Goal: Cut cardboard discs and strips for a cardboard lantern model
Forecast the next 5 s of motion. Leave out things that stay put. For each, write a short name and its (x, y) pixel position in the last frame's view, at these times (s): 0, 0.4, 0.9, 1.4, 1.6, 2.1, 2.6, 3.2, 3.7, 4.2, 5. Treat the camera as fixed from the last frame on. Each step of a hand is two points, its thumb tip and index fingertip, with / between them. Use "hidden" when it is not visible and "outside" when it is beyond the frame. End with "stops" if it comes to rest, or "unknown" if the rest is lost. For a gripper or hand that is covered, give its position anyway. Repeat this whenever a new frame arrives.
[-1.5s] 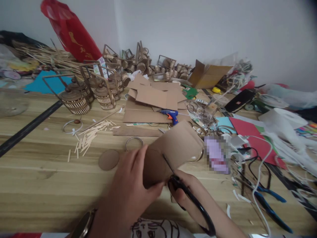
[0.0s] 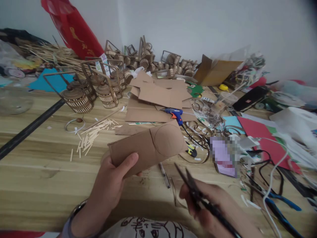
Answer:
black scissors: (199, 197) (191, 195) (191, 195) (191, 195) (191, 194) (189, 193) (188, 193) (188, 198) (185, 197) (178, 196) (171, 180)
rectangular cardboard strip: (140, 151) (146, 159) (147, 161) (147, 162) (147, 162) (146, 162) (145, 163) (147, 168) (146, 168) (140, 167) (118, 152)
left hand: (140, 152)/(136, 149) (146, 158)/(141, 156) (147, 160)/(144, 161) (145, 162)/(138, 162) (144, 162)/(138, 162) (144, 162)/(139, 163) (145, 163)/(142, 164) (148, 168)/(145, 166) (145, 167)/(141, 165) (142, 164)/(139, 163) (117, 152)/(110, 141)
right hand: (189, 206)/(183, 200) (169, 202)/(169, 194) (168, 202)/(171, 196) (191, 207)/(177, 202) (189, 207)/(178, 203) (176, 202)/(178, 207) (180, 205)/(172, 203) (182, 196)/(175, 205) (174, 192)/(172, 205) (168, 188)/(166, 201) (160, 177)/(166, 166)

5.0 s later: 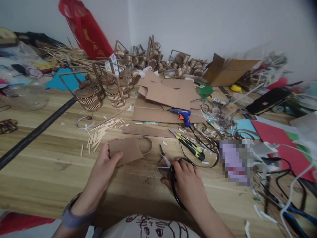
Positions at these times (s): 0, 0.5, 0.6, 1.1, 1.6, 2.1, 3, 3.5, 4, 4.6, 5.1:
black scissors: (176, 182) (187, 184) (199, 183) (198, 186) (196, 189) (198, 202) (196, 210) (195, 209) (197, 213) stops
rectangular cardboard strip: (125, 151) (116, 139) (116, 141) (118, 144) stops
cardboard piece with traced circle: (165, 167) (174, 167) (180, 169) (166, 167) (164, 183) (164, 183) (162, 185) (163, 188) (164, 192) (166, 197) (166, 198)
left hand: (124, 150)/(117, 140) (116, 138)/(108, 129) (116, 140)/(106, 128) (163, 165)/(159, 162) (171, 178)/(166, 166) (167, 171)/(161, 163) (165, 173)/(158, 163) (167, 174)/(158, 165) (167, 177)/(159, 166) (175, 185)/(170, 179) (174, 187)/(169, 181)
right hand: (165, 178)/(171, 168) (168, 178)/(175, 165) (183, 177)/(173, 166) (190, 166)/(173, 170) (176, 176)/(175, 176) (184, 208)/(177, 195) (175, 215)/(174, 199) (188, 214)/(177, 210) (191, 219)/(185, 222) (189, 229)/(179, 215) (191, 224)/(178, 219)

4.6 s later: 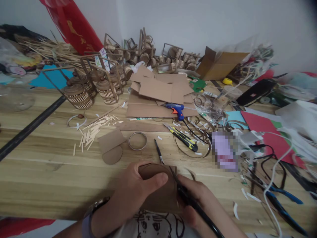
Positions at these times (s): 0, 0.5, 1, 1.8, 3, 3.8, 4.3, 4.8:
black scissors: (190, 200) (190, 201) (190, 201) (191, 201) (189, 195) (188, 192) stops
left hand: (167, 175)/(163, 171) (167, 177)/(162, 173) (168, 178)/(163, 175) (169, 176)/(165, 175) (168, 179)/(164, 177) (168, 176)/(168, 169) (168, 176)/(169, 172) (166, 176)/(165, 174)
right hand: (180, 214)/(173, 203) (181, 209)/(172, 206) (184, 211)/(180, 211) (187, 213)/(185, 213) (184, 209)/(184, 209) (179, 204)/(177, 201) (176, 208)/(177, 202) (181, 199)/(174, 199)

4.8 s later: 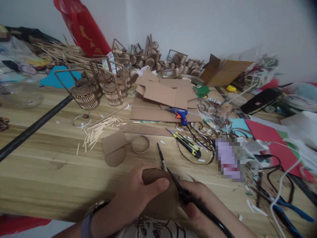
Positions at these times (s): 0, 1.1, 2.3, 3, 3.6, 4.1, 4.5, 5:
black scissors: (192, 200) (194, 200) (194, 200) (191, 198) (188, 195) (192, 199) (194, 197) (204, 177)
left hand: (170, 182)/(169, 180) (171, 184)/(168, 182) (173, 186)/(172, 183) (170, 181)/(169, 177) (171, 182)/(171, 184) (173, 186)/(172, 188) (173, 188)/(169, 188) (166, 180)/(161, 170)
right hand: (187, 208)/(177, 207) (188, 213)/(187, 212) (187, 213)/(189, 211) (181, 210)/(177, 206) (182, 207)/(183, 209) (188, 210)/(186, 210) (188, 204)/(175, 207) (180, 176)/(178, 173)

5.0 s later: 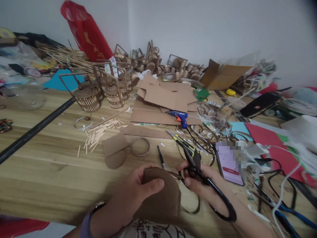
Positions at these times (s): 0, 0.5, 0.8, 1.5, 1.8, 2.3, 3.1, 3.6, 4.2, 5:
black scissors: (204, 180) (186, 175) (203, 192) (197, 198) (197, 199) (196, 199) (194, 198) (192, 199) (190, 186) (181, 195)
cardboard piece with traced circle: (160, 194) (161, 195) (156, 190) (160, 197) (160, 197) (161, 198) (161, 199) (161, 200) (161, 169) (153, 178)
left hand: (166, 182)/(162, 173) (167, 180)/(165, 181) (161, 174)/(159, 174) (166, 179)/(162, 187) (167, 181)/(162, 190) (169, 183)/(163, 192) (169, 183)/(165, 189) (171, 185)/(165, 194) (158, 160)/(162, 155) (162, 170)/(159, 164)
right hand: (180, 179)/(179, 176) (167, 170)/(164, 169) (195, 198)/(198, 210) (192, 208)/(182, 210) (191, 209)/(178, 211) (191, 209)/(184, 214) (190, 208)/(190, 211) (190, 211)/(186, 214) (177, 177)/(175, 186) (179, 195)/(165, 198)

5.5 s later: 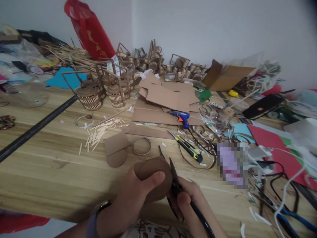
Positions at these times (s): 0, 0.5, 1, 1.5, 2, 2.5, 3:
cardboard piece with traced circle: (155, 178) (154, 180) (154, 181) (154, 181) (155, 183) (155, 185) (156, 188)
left hand: (163, 171)/(159, 163) (162, 173)/(156, 163) (163, 173)/(157, 162) (164, 171)/(162, 163) (165, 173)/(162, 167) (166, 175)/(165, 168) (167, 178)/(167, 170)
right hand: (182, 194)/(169, 201) (178, 197)/(173, 208) (175, 197)/(175, 207) (175, 199)/(172, 203) (179, 199)/(171, 205) (177, 198)/(176, 207) (179, 202)/(179, 210)

